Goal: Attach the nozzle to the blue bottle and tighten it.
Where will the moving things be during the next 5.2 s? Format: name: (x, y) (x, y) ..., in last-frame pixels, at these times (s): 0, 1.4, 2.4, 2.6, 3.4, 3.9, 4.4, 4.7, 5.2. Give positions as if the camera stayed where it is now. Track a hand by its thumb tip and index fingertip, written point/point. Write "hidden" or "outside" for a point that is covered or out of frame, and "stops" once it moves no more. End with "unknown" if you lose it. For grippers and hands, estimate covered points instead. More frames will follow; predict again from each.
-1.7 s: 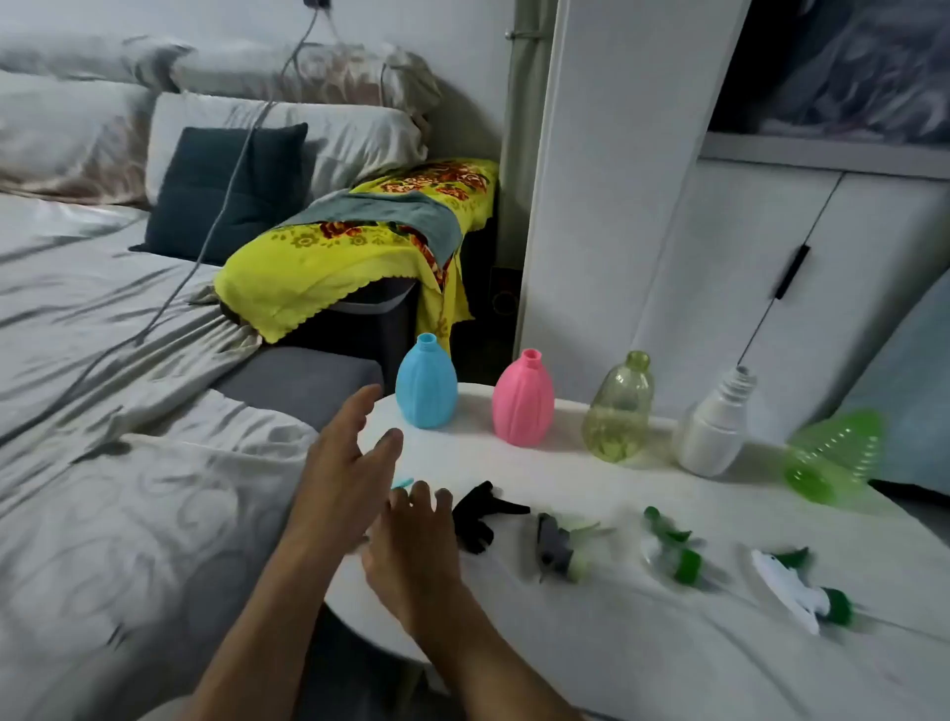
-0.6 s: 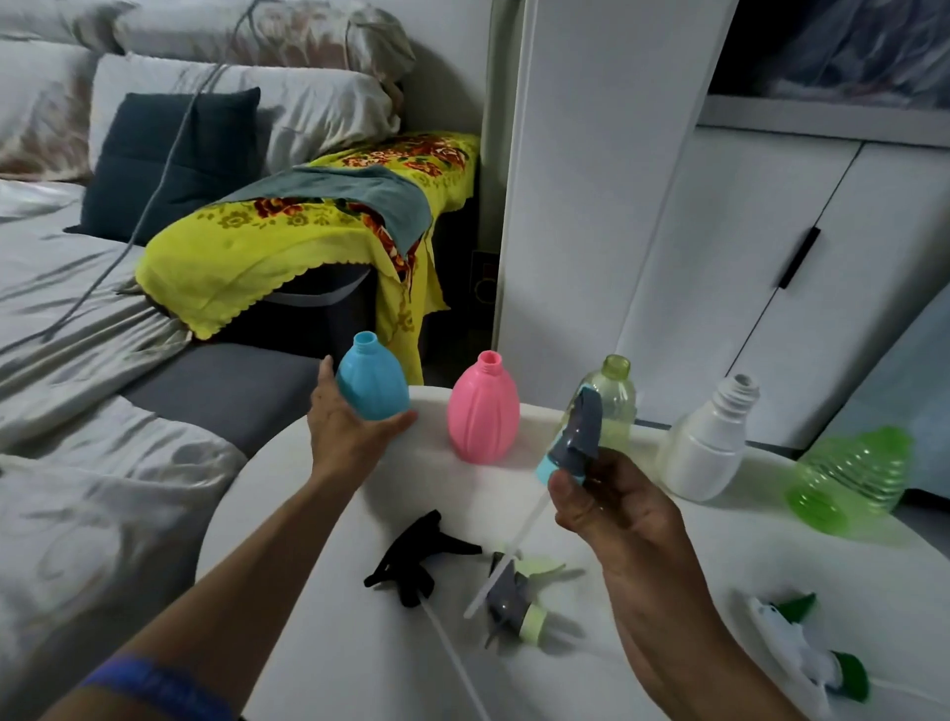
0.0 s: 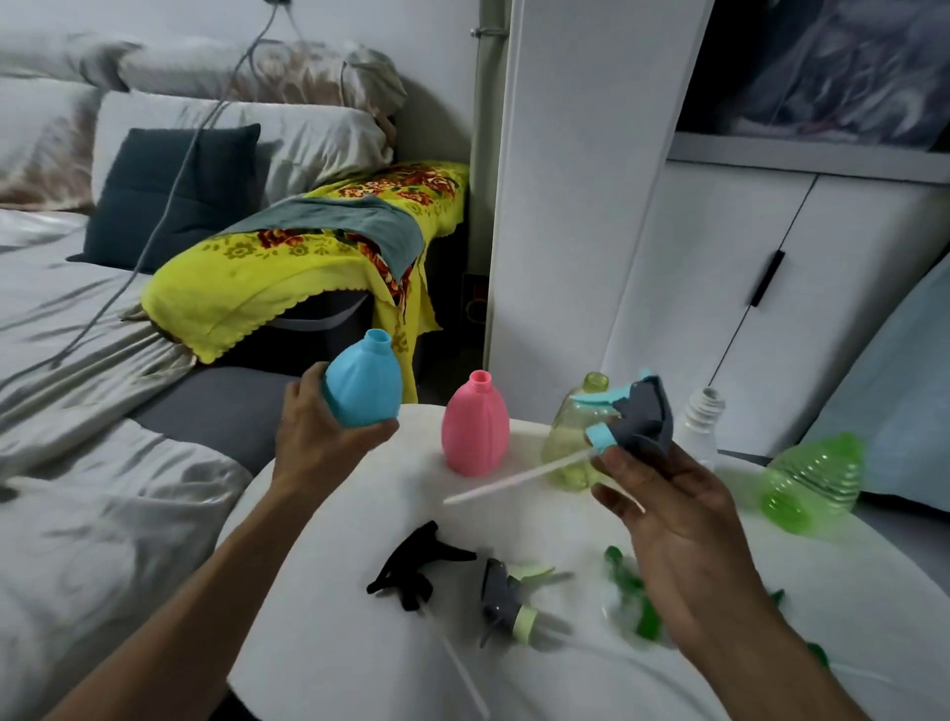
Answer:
blue plastic bottle: (362, 382) (495, 512) (509, 532) (512, 529) (521, 537) (532, 521) (544, 523) (546, 538) (570, 539)
gray and blue spray nozzle: (635, 418) (623, 489) (642, 551) (656, 558) (662, 490) (654, 499) (669, 498) (686, 472) (721, 447)
left hand: (394, 427)/(331, 365) (479, 582)/(481, 451) (487, 593)/(503, 462) (486, 582)/(509, 461) (534, 623)/(517, 467) (518, 591)/(518, 466) (538, 581)/(562, 499) (549, 561)/(502, 461) (605, 632)/(539, 477)
right hand: (614, 460)/(608, 430) (578, 554)/(607, 444) (591, 579)/(601, 529) (596, 574)/(615, 517) (685, 535)/(623, 531) (674, 468)/(592, 557) (637, 505)/(599, 496) (649, 502)/(619, 481) (689, 480)/(654, 462)

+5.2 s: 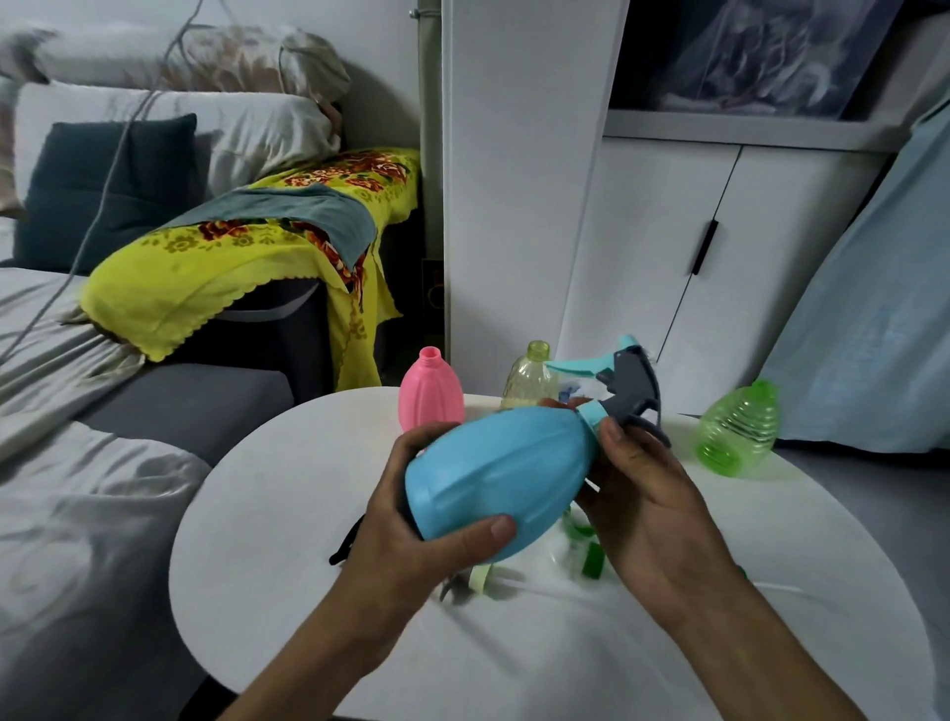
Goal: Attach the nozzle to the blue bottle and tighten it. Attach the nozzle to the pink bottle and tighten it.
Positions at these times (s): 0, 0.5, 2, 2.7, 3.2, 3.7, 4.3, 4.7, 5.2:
blue plastic bottle: (499, 482) (551, 534) (538, 553) (533, 530) (341, 384) (310, 386) stops
gray and blue spray nozzle: (625, 388) (677, 406) (620, 442) (607, 430) (335, 302) (298, 317) stops
black spray nozzle: (346, 546) (346, 546) (346, 546) (346, 546) (346, 546) (346, 546) (346, 546) (371, 564) (517, 399)
left hand: (526, 554)/(470, 430) (550, 581)/(537, 482) (581, 655)/(545, 482) (593, 613)/(531, 471) (373, 399)/(322, 352) (330, 408)/(301, 362) (293, 422)/(259, 395) (330, 435)/(312, 400) (431, 428)/(385, 369)
right hand: (600, 420)/(571, 407) (625, 400)/(646, 466) (540, 441)/(557, 488) (517, 438)/(525, 454) (476, 535)/(479, 475) (465, 547)/(456, 492) (401, 554)/(397, 502) (411, 578)/(394, 535) (529, 447)/(555, 381)

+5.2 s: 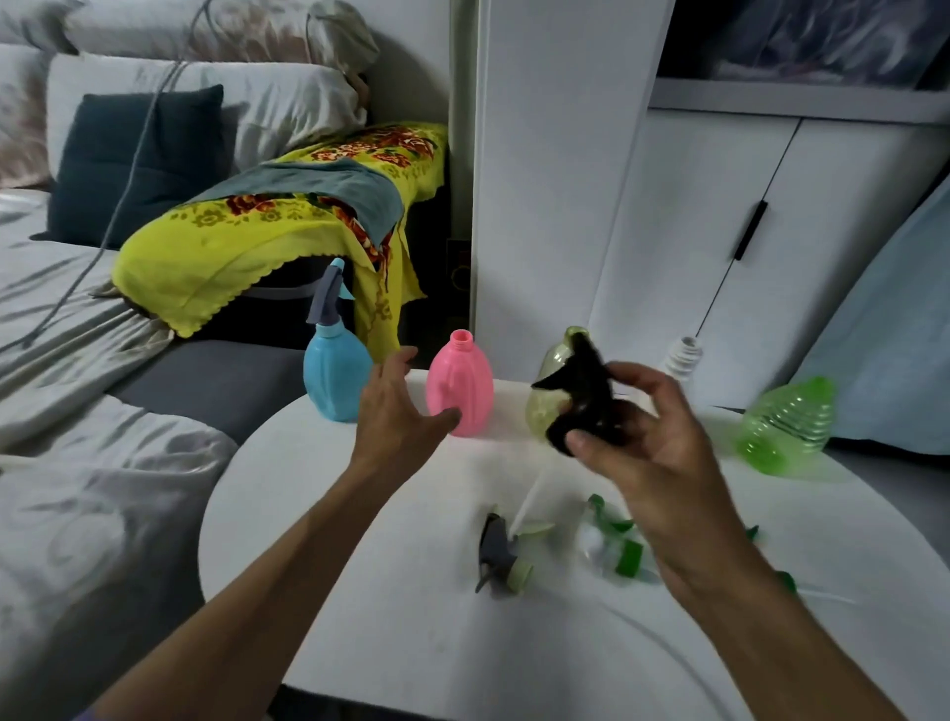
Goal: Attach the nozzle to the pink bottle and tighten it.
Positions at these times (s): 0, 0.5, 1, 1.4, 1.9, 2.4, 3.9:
pink plastic bottle: (460, 385) (461, 387) (416, 354) (428, 431) (467, 437) (482, 444) (505, 479)
black spray nozzle: (583, 392) (724, 394) (790, 359) (745, 336) (612, 379) (598, 390) (634, 547)
left hand: (462, 414)/(415, 352) (492, 399)/(438, 351) (469, 410)/(401, 325) (455, 486)/(416, 378) (489, 493)/(457, 379) (500, 501)/(476, 382) (509, 533)/(516, 422)
right hand: (574, 440)/(605, 370) (697, 433)/(708, 375) (757, 383)/(769, 341) (723, 374)/(725, 319) (586, 426)/(609, 362) (570, 433)/(631, 344) (617, 469)/(577, 438)

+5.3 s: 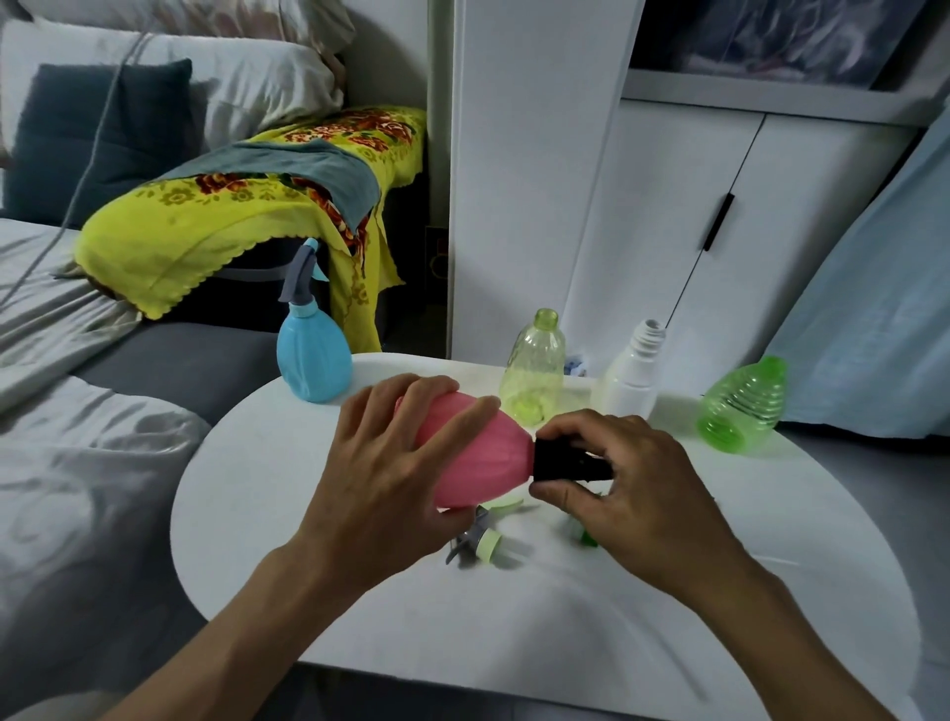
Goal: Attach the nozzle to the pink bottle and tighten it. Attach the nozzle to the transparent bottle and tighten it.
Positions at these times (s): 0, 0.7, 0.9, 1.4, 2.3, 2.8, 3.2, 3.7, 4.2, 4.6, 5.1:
pink plastic bottle: (469, 450) (532, 537) (524, 539) (552, 526) (558, 495) (566, 506) (578, 501) (433, 348) (432, 360) stops
black spray nozzle: (576, 461) (597, 351) (590, 356) (638, 385) (665, 396) (653, 401) (667, 407) (431, 268) (428, 295) stops
gray and pale green spray nozzle: (475, 535) (475, 535) (475, 535) (475, 535) (475, 535) (475, 535) (475, 535) (475, 535) (475, 535) (475, 535) (520, 460)
left hand: (477, 501)/(481, 391) (524, 539)/(566, 485) (516, 536)/(559, 489) (565, 604)/(561, 463) (586, 603)/(553, 430) (597, 606)/(560, 453) (615, 600)/(554, 444) (465, 382)/(405, 312) (453, 387)/(405, 334) (433, 419)/(379, 365) (452, 400)/(438, 359)
right hand: (529, 493)/(535, 451) (613, 401)/(552, 374) (589, 411)/(548, 391) (566, 443)/(584, 439) (585, 401)/(618, 454) (580, 394)/(603, 445) (592, 387)/(600, 423) (531, 445)/(550, 399) (551, 429)/(562, 395) (502, 494)/(510, 485) (534, 474)/(538, 456)

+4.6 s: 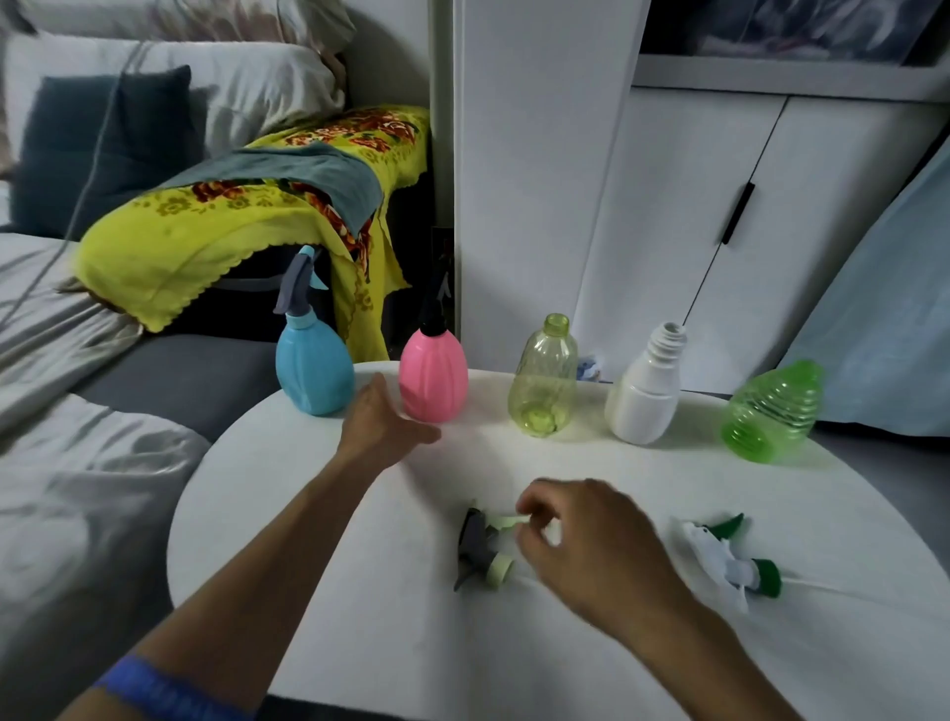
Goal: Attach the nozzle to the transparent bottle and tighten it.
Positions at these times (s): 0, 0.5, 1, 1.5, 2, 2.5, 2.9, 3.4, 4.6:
transparent yellow-green bottle: (543, 378) (543, 378) (554, 374) (535, 367) (462, 443) (477, 446) (479, 443) (505, 459) (508, 470)
gray and pale green spray nozzle: (481, 546) (532, 482) (893, 363) outside (931, 348) (920, 344) (902, 352) (645, 413) (656, 448)
left hand: (439, 432)/(382, 376) (457, 415)/(442, 371) (591, 390)/(520, 321) (570, 387)/(518, 330) (469, 498)/(446, 397) (477, 506)/(461, 401) (480, 507)/(461, 403) (497, 520)/(491, 408) (489, 518)/(500, 417)
right hand: (512, 520)/(520, 507) (547, 498)/(550, 478) (811, 388)/(817, 361) (907, 368)/(902, 358) (877, 372)/(864, 345) (853, 375)/(847, 342) (832, 384)/(825, 350) (592, 450)/(603, 407) (625, 447)/(707, 353)

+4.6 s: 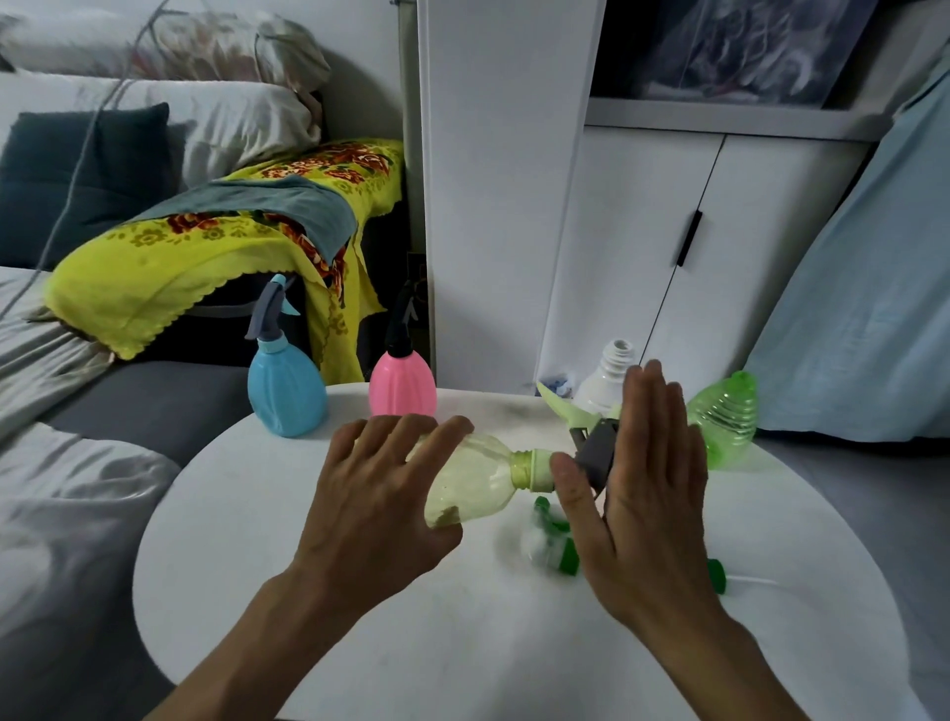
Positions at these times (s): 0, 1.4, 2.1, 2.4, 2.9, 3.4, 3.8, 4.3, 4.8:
transparent yellow-green bottle: (463, 479) (455, 513) (457, 504) (457, 505) (463, 504) (473, 507) (490, 581) (494, 602) (542, 621)
gray and pale green spray nozzle: (589, 452) (563, 510) (572, 513) (572, 514) (570, 509) (578, 513) (570, 401) (573, 401) (637, 431)
left hand: (448, 527)/(456, 430) (434, 565)/(461, 466) (424, 543)/(456, 451) (426, 544)/(457, 451) (432, 544)/(461, 453) (451, 550)/(474, 454) (519, 585)/(529, 530) (532, 579)/(541, 562) (584, 663)/(568, 596)
right hand: (561, 452)/(634, 366) (522, 536)/(521, 495) (528, 521)/(531, 472) (528, 506)/(533, 466) (523, 528)/(530, 470) (527, 516)/(550, 491) (589, 441)/(537, 428) (579, 451)/(545, 435) (581, 478)/(591, 513)

